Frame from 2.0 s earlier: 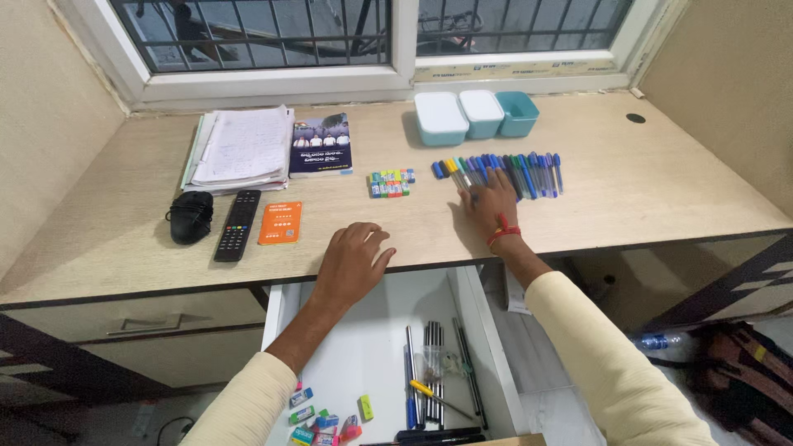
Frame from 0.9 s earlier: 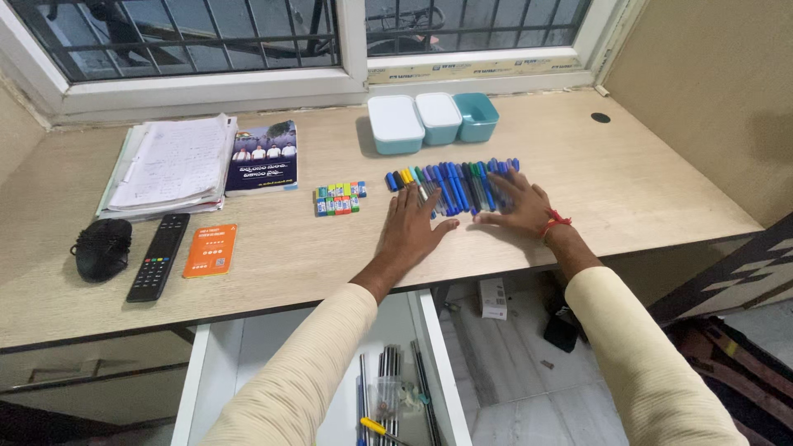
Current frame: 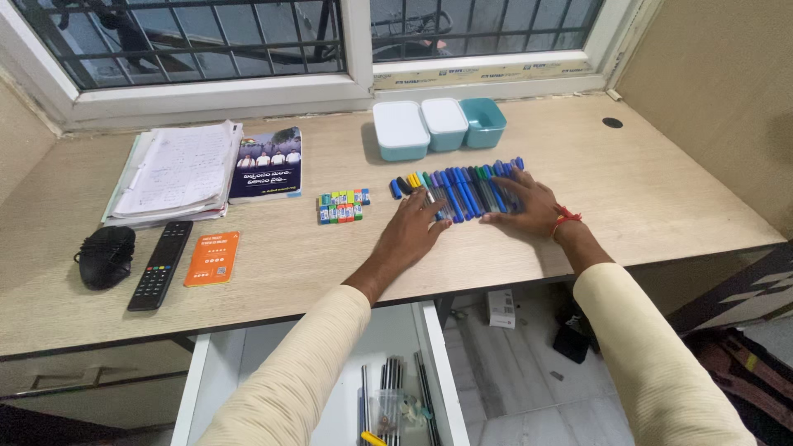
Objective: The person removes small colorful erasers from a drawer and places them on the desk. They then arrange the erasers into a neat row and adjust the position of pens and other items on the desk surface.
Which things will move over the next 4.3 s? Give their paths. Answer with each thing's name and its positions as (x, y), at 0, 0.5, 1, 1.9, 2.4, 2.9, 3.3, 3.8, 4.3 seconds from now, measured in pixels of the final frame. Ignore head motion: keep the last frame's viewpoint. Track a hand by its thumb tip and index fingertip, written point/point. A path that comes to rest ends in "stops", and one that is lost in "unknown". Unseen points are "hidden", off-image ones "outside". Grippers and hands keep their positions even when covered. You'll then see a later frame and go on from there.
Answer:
row of mostly blue pens: (466, 191) (468, 189) (466, 189) (464, 188) (467, 187) (468, 188) (465, 199) (432, 255) (432, 255)
left hand: (450, 223)/(442, 200) (450, 220)/(444, 197) (450, 218)/(445, 197) (461, 220)/(439, 189) (459, 216)/(439, 190) (454, 222)/(436, 192) (435, 250)/(421, 220) (343, 287)/(331, 267) (296, 356)/(287, 359)
right hand: (482, 221)/(497, 180) (484, 220)/(497, 179) (487, 218)/(498, 178) (482, 219)/(492, 180) (494, 191)/(512, 164) (499, 194)/(507, 171) (472, 194)/(485, 175) (381, 292)/(379, 270) (305, 395)/(304, 390)

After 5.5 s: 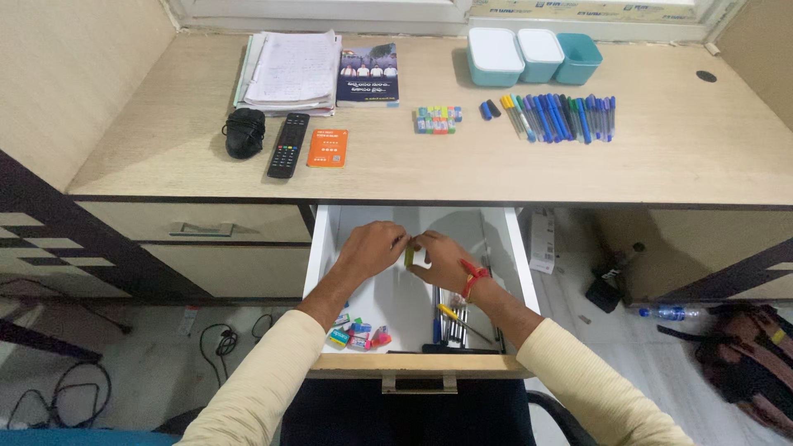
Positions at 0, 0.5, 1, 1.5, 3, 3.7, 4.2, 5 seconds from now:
lime green eraser: (410, 255) (416, 227) (416, 230) (438, 190) (456, 123) stops
left hand: (406, 237)/(403, 240) (416, 228)/(418, 230) (415, 230)/(415, 232) (403, 228)/(407, 230) stops
right hand: (413, 269)/(412, 246) (418, 247)/(417, 220) (421, 245)/(417, 221) (441, 204)/(439, 179) (464, 133)/(457, 117) (462, 131)/(459, 112) (462, 129)/(460, 110) (471, 170)/(465, 159)

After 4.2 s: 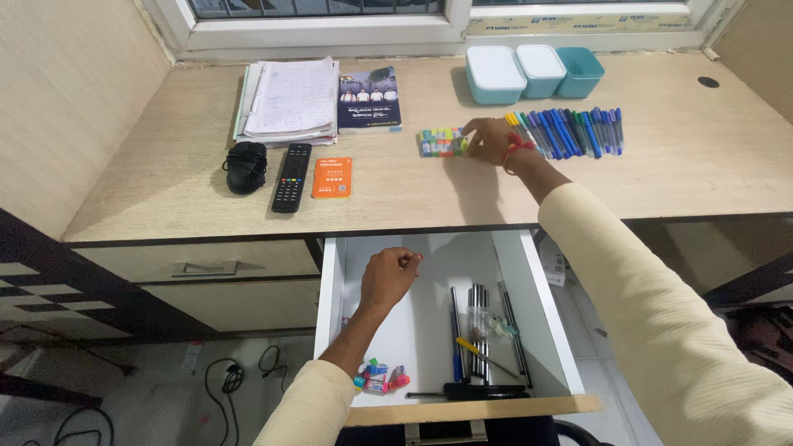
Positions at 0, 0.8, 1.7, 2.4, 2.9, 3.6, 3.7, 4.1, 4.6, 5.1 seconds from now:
small clear plastic bag: (477, 321) (477, 321) (475, 315) (430, 293) (428, 291) (430, 280) (431, 279) (431, 276) (428, 275) (432, 283)
left hand: (417, 259)/(418, 264) (418, 256)/(416, 264) (417, 260)/(419, 263) (426, 283)/(430, 284) (427, 280)/(433, 286) (435, 276)/(436, 267) (438, 292)/(436, 268) (434, 290)/(435, 272) (437, 292)/(435, 268) (432, 285)/(436, 260)
right hand: (471, 153)/(467, 133) (484, 196)/(477, 185) (473, 312)/(474, 307) (450, 294)/(441, 291) (438, 281)/(438, 277) (440, 280)/(438, 284) (442, 277)/(440, 281) (447, 266)/(437, 277) (443, 276)/(439, 282) (447, 275)/(444, 278)

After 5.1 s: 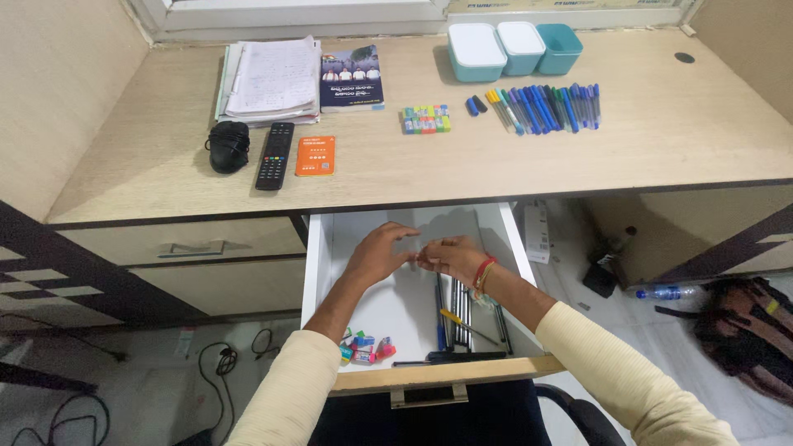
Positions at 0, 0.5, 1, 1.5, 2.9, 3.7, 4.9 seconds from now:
small clear plastic bag: (415, 258) (416, 253) (417, 254) (418, 248) (407, 246) (416, 243) (395, 265)
left hand: (414, 258)/(417, 234) (414, 247)/(409, 252) (414, 255)/(406, 253) (413, 243)/(410, 247) (413, 243)/(399, 231) (411, 236)/(407, 227) (388, 244)/(385, 247)
right hand: (429, 249)/(426, 252) (419, 252)/(419, 254) (422, 255)/(422, 254) (425, 249)/(425, 241) (411, 267)/(412, 239) (423, 246)/(421, 242) (435, 257)/(430, 257)

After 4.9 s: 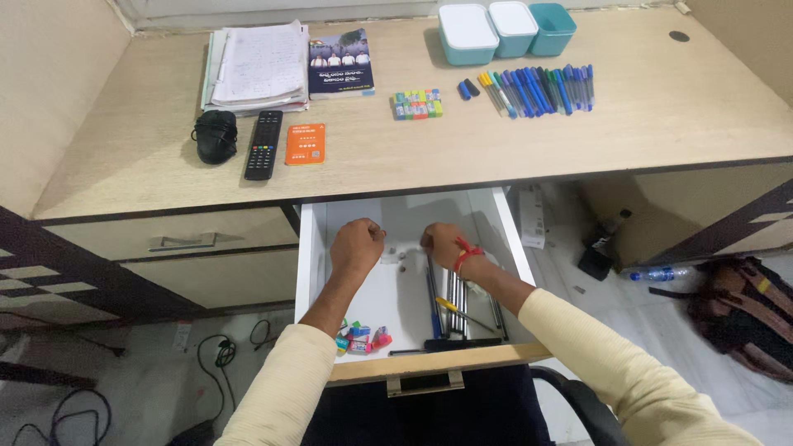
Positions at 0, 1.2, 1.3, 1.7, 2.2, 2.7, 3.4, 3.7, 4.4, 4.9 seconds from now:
white and teal unicorn charm: hidden (444, 281) (439, 280) (416, 268) (414, 231) (412, 211) (401, 208) (405, 200) (391, 188) (345, 138)
bunch of black and silver pencils: (456, 301) (433, 294) stops
left hand: (382, 233)/(378, 237) (394, 239)/(393, 238) (399, 241)/(401, 240) (413, 239)/(413, 248) (401, 212)/(411, 223) (403, 211)/(411, 204) (393, 208)/(392, 203) (392, 208)/(396, 199) (381, 199)/(383, 213) (395, 231)/(399, 243)
right hand: (430, 246)/(425, 246) (449, 297)/(444, 276) (444, 293)/(437, 277) (424, 277)/(408, 265) (423, 236)/(411, 219) (423, 212)/(418, 201) (407, 208)/(399, 202) (414, 196)/(407, 192) (399, 191)/(396, 187) (352, 139)/(351, 140)

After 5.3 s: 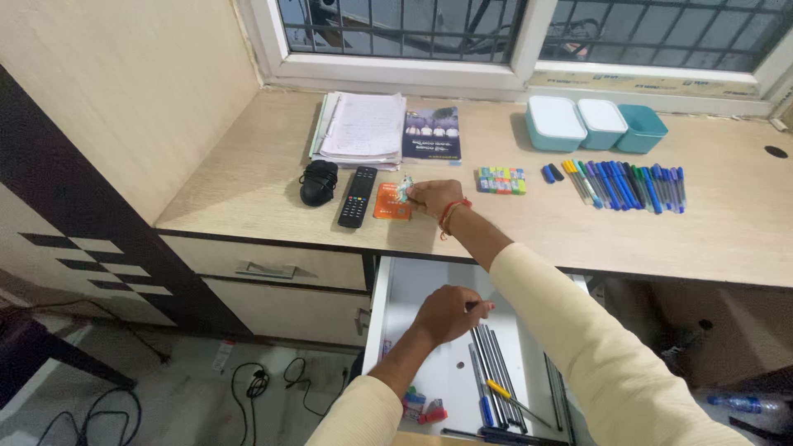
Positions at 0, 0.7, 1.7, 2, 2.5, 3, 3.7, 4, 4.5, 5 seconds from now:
small clear plastic bag: (462, 319) (462, 319) (462, 319) (462, 319) (462, 319) (462, 319) (464, 315) (468, 307) (490, 290) (491, 285)
left hand: (489, 305)/(480, 320) (490, 308)/(481, 320) (492, 309)/(483, 319) (489, 308)/(480, 318) (465, 293)/(455, 304) (455, 297)/(452, 297) (450, 301)/(455, 298) (456, 302)/(464, 290) (508, 312)/(501, 265) (504, 299)/(500, 271)
right hand: (410, 188)/(409, 189) (409, 197)/(401, 189) (396, 205)/(424, 208) (402, 205)/(432, 208) (436, 224)/(438, 224) (480, 303)/(479, 301) (477, 320)/(469, 315) (479, 307)/(480, 304) (506, 293)/(503, 292) (509, 287)/(505, 289)

